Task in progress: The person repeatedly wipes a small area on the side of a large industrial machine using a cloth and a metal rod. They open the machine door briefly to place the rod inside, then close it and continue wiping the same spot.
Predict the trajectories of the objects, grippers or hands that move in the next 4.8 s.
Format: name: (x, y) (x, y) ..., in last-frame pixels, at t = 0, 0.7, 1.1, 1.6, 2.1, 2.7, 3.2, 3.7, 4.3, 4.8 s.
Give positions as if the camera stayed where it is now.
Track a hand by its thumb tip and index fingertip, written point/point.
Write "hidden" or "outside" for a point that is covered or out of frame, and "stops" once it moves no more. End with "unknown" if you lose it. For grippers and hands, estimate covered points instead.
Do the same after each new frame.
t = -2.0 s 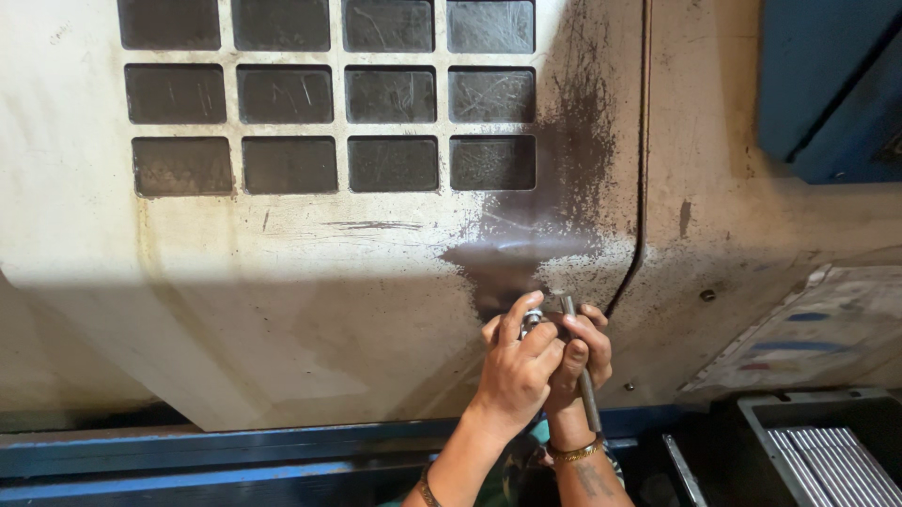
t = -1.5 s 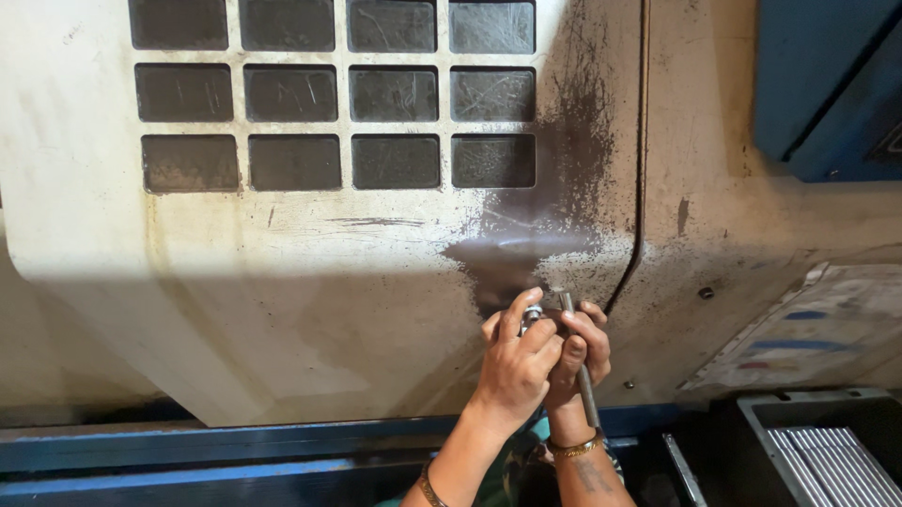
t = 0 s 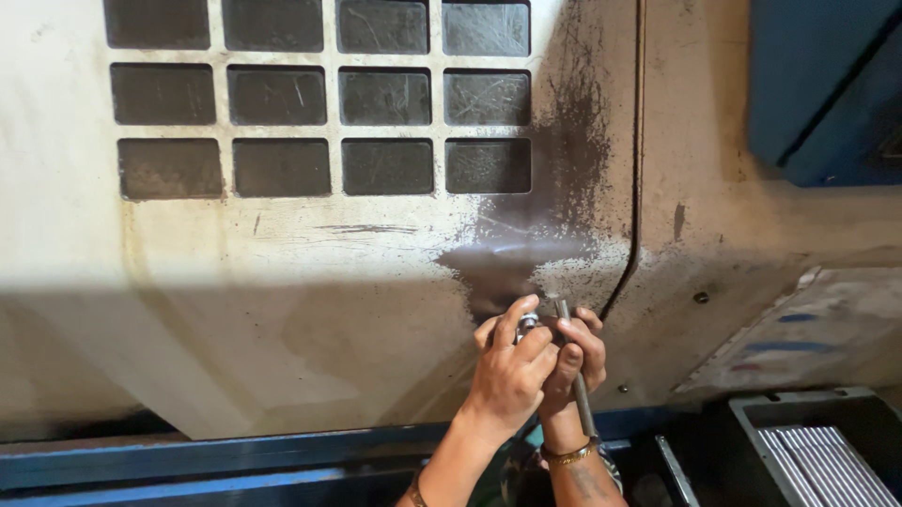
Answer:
sliding machine door with window grid: (333, 214) (322, 219) (275, 213) (150, 209) (45, 199) (21, 203) (26, 205) (10, 209) (26, 199) (11, 214)
steel rod: (576, 372) (585, 363) (619, 371) (686, 326) (522, 225) (444, 210) (473, 183) (444, 178) stops
steel rod: hidden hidden hidden hidden (441, 181) (423, 181) (451, 207) (436, 208) (439, 191) (443, 195)
left hand: (554, 356)/(556, 350) (550, 351)/(546, 345) (500, 345)/(518, 334) (393, 350)/(401, 320) (337, 305)/(319, 309) (327, 308)/(307, 308) (329, 310)/(307, 309) (321, 312)/(298, 311) (325, 306)/(302, 306) (315, 309)/(293, 311)
right hand: (573, 352)/(564, 326) (561, 346)/(549, 325) (585, 371)/(548, 330) (615, 293)/(581, 270) (500, 186)/(484, 183) (436, 175)/(422, 170) (503, 165)/(467, 175) (446, 156)/(420, 183) (421, 179)/(448, 175) (420, 195)/(452, 175)

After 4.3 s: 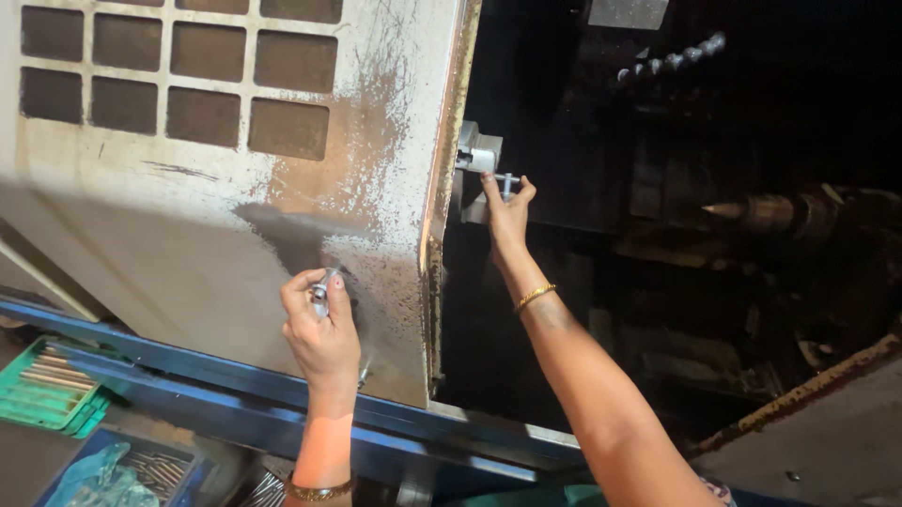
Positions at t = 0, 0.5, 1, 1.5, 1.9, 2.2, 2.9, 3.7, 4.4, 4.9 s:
sliding machine door with window grid: (158, 154) (148, 163) (150, 161) (151, 160) (143, 148) (149, 145) (311, 178) (346, 192) (410, 206) (419, 208)
steel rod: (507, 192) (509, 197) (512, 199) (512, 201) (506, 204) (508, 233) outside outside (694, 478) (662, 506)
left hand: (336, 278)/(318, 274) (328, 279)/(310, 277) (329, 279)/(310, 276) (329, 278)/(311, 276) (317, 273)/(299, 270) (311, 261)/(294, 260) (316, 279)/(297, 276) (444, 306)/(425, 291) (587, 396)/(564, 347) (594, 457)/(581, 386)
right hand: (486, 177)/(523, 177) (482, 193)/(526, 177) (486, 204)/(526, 178) (487, 207)/(526, 179) (485, 214)/(524, 174) (491, 243)/(499, 220) outside outside (688, 501)/(691, 458) (641, 503)/(639, 480)

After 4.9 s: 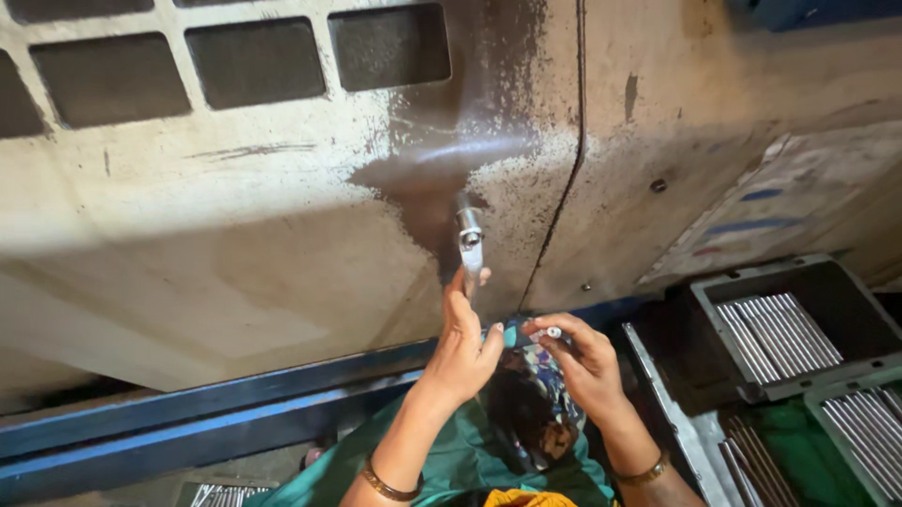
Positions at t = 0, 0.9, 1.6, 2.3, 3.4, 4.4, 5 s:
steel rod: (558, 337) (502, 386) (522, 383) (709, 318) (727, 319) hidden hidden
dark floral cloth: (531, 401) (531, 401) (531, 401) (531, 401) (531, 401) (598, 366) (562, 373)
left hand: (496, 326)/(467, 271) (512, 388)/(490, 369) (518, 376)/(509, 374) (676, 339)/(706, 303) (685, 341)/(718, 327) (631, 418)/(636, 374) (520, 330)/(537, 330)
right hand: (541, 343)/(535, 326) (482, 386)/(476, 379) (506, 381)/(497, 373) (704, 333)/(700, 303) (734, 302)/(723, 283) (720, 310)/(717, 284) (602, 338)/(592, 308)

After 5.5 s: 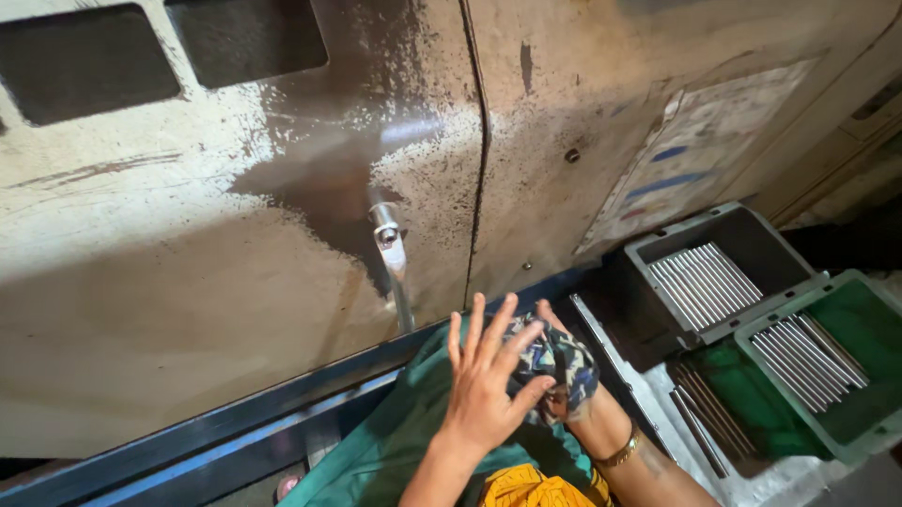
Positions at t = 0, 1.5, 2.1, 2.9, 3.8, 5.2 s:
steel rod: hidden hidden (681, 373) (615, 335) (492, 341) (407, 195)
dark floral cloth: (550, 366) (491, 363) (491, 363) (491, 363) (491, 363) hidden
left hand: (553, 380)/(537, 324) (631, 377)/(640, 333) (610, 366)/(641, 352) (585, 347)/(588, 321) (514, 437)/(514, 408) (367, 263)/(347, 218)
right hand: (542, 309)/(501, 318) (614, 363)/(602, 336) (658, 376)/(660, 368) (640, 311)/(641, 283) (475, 339)/(464, 287) (399, 185)/(384, 140)

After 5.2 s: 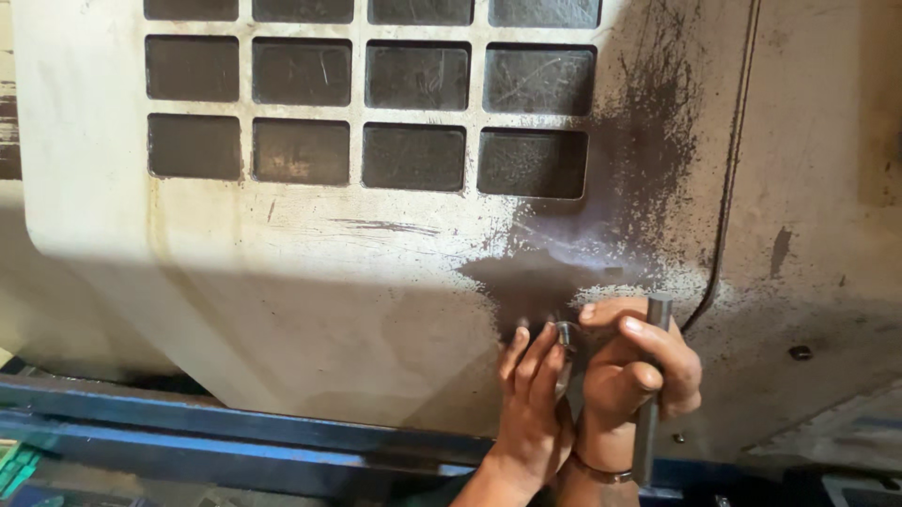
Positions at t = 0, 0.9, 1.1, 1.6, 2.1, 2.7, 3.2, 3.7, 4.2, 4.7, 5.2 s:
steel rod: (651, 390) (714, 405) (723, 408) (732, 423) stops
left hand: (554, 385)/(557, 344) (557, 392)/(565, 349) (557, 395)/(565, 353) (558, 399)/(564, 355) (561, 398)/(565, 359) stops
right hand: (650, 383)/(642, 321) (740, 379)/(700, 333) (753, 380)/(713, 334) (776, 389)/(732, 341) (767, 392)/(731, 346) (771, 399)/(735, 350) stops

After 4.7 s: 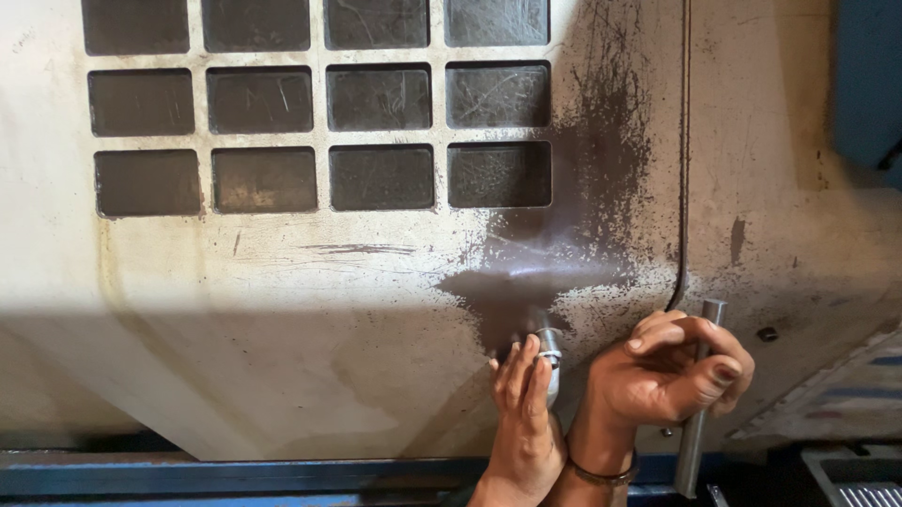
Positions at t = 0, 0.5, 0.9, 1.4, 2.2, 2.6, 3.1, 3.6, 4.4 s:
steel rod: (699, 399) (699, 399) (700, 400) (698, 400) (696, 399) (695, 398) (695, 398) (696, 399) (675, 396)
right hand: (734, 370)/(694, 327) (733, 370)/(693, 327) (734, 371)/(694, 329) (734, 370)/(695, 328) (734, 371)/(693, 330) (733, 371)/(694, 329) (731, 370)/(692, 328) (733, 370)/(692, 328) (704, 365)/(678, 324)

